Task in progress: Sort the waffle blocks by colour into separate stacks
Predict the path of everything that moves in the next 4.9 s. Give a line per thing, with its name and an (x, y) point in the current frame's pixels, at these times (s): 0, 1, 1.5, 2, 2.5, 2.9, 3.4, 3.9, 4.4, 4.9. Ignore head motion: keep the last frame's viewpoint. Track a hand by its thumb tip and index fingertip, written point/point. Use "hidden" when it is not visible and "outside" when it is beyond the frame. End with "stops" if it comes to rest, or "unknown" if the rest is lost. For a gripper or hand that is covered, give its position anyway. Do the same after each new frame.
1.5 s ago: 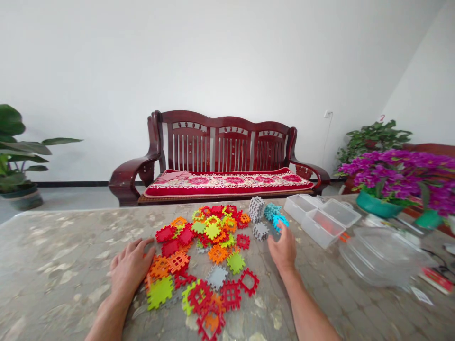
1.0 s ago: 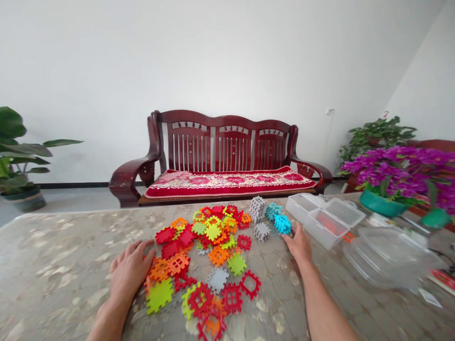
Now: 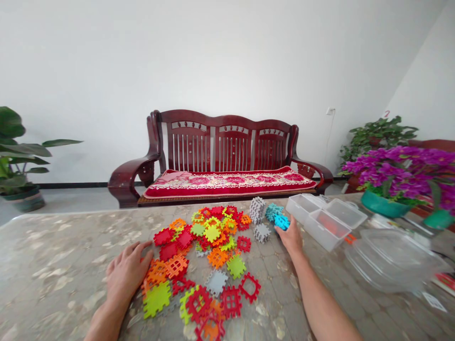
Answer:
solid grey waffle block: (216, 282) (216, 282) (218, 280) (233, 247) (233, 248) (239, 234) (263, 198) (260, 199) (259, 201) (257, 204)
right hand: (277, 225)/(291, 215) (227, 265)/(224, 259) (217, 297)/(214, 281) (238, 248)/(236, 237) (238, 259)/(235, 237) (243, 243)/(244, 227) (263, 202)/(267, 196) (261, 202)/(264, 198) (260, 204)/(263, 198) (246, 229)/(242, 224)

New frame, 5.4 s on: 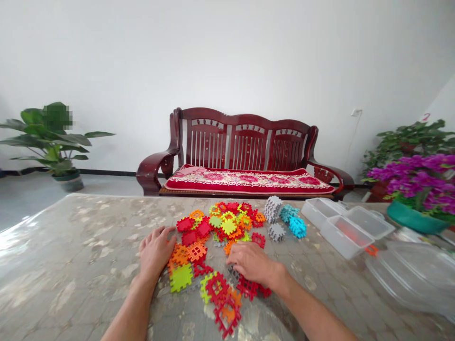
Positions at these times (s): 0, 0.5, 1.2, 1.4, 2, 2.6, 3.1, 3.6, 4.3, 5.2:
grey window waffle block: (232, 272) (232, 275) (241, 237) (247, 242) (248, 241) (247, 241) (276, 225) stops
right hand: (234, 268)/(230, 268) (234, 266)/(228, 269) (254, 238)/(243, 236) (263, 240)/(253, 236) (249, 248)/(251, 227) (247, 250)/(250, 225) (276, 229)/(283, 214) (278, 231)/(283, 217) (273, 234)/(284, 216) (273, 231)/(284, 216)

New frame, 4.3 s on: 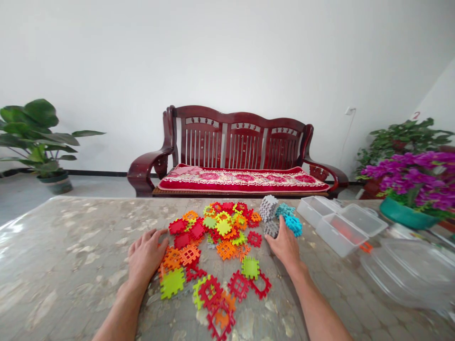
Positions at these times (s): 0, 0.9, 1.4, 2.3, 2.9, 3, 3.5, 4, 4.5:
right hand: (269, 234)/(280, 216) (268, 231)/(279, 215) (277, 225)/(288, 213) (269, 236)/(282, 219) (266, 233)/(281, 216) (267, 232)/(280, 215) (270, 239)/(285, 218) (275, 239)/(285, 221) (275, 240)/(285, 223)

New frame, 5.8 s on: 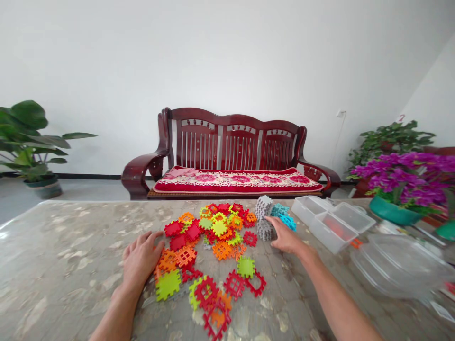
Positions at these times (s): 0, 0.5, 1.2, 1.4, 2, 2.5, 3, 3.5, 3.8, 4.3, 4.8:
grey window waffle block: (264, 229) (263, 230) (263, 230) (263, 230) (252, 235) (248, 238) stops
right hand: (276, 242)/(264, 217) (274, 241)/(259, 219) (272, 239)/(259, 225) (272, 239)/(258, 222) (257, 248)/(247, 235) (266, 239)/(260, 228) (252, 246)/(244, 239) (262, 231)/(266, 219) (261, 232)/(268, 217) (261, 234)/(271, 217) (260, 233)/(272, 216)

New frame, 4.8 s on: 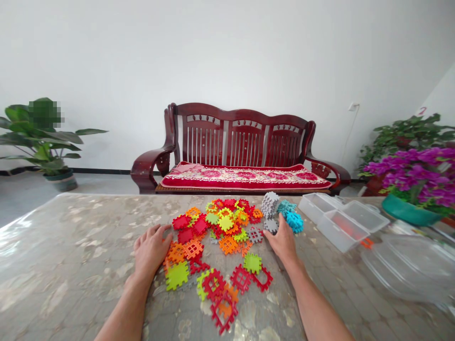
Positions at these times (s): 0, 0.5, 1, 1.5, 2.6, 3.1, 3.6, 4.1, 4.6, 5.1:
grey window waffle block: (255, 235) (255, 235) (255, 235) (255, 234) (254, 232) (274, 221) (274, 223) (273, 224) stops
right hand: (267, 229)/(279, 213) (269, 226)/(279, 212) (268, 228)/(280, 214) (261, 231)/(260, 220) (255, 241)/(258, 221) (273, 225)/(283, 210) (274, 226)/(284, 210) (274, 227)/(282, 212) (275, 225)/(282, 212) (228, 244)/(223, 243)

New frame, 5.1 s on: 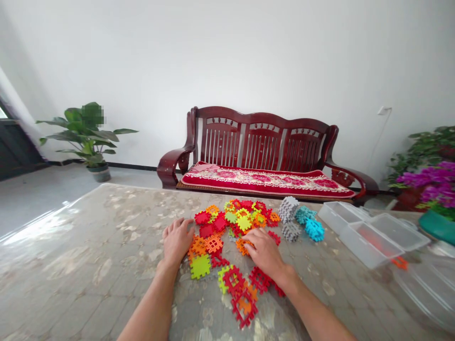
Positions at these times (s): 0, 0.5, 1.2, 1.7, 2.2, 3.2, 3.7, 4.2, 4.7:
grey lattice waffle block: (232, 238) (231, 239) (243, 233) (246, 236) (246, 236) (260, 231) (276, 212) (291, 198) (291, 199)
right hand: (247, 243)/(242, 241) (236, 240)/(233, 241) (247, 229)/(247, 233) (256, 242)/(243, 226) (256, 240)/(244, 232) (261, 233)/(263, 219) (274, 217)/(280, 203) (290, 200)/(297, 189) (290, 201)/(296, 192)

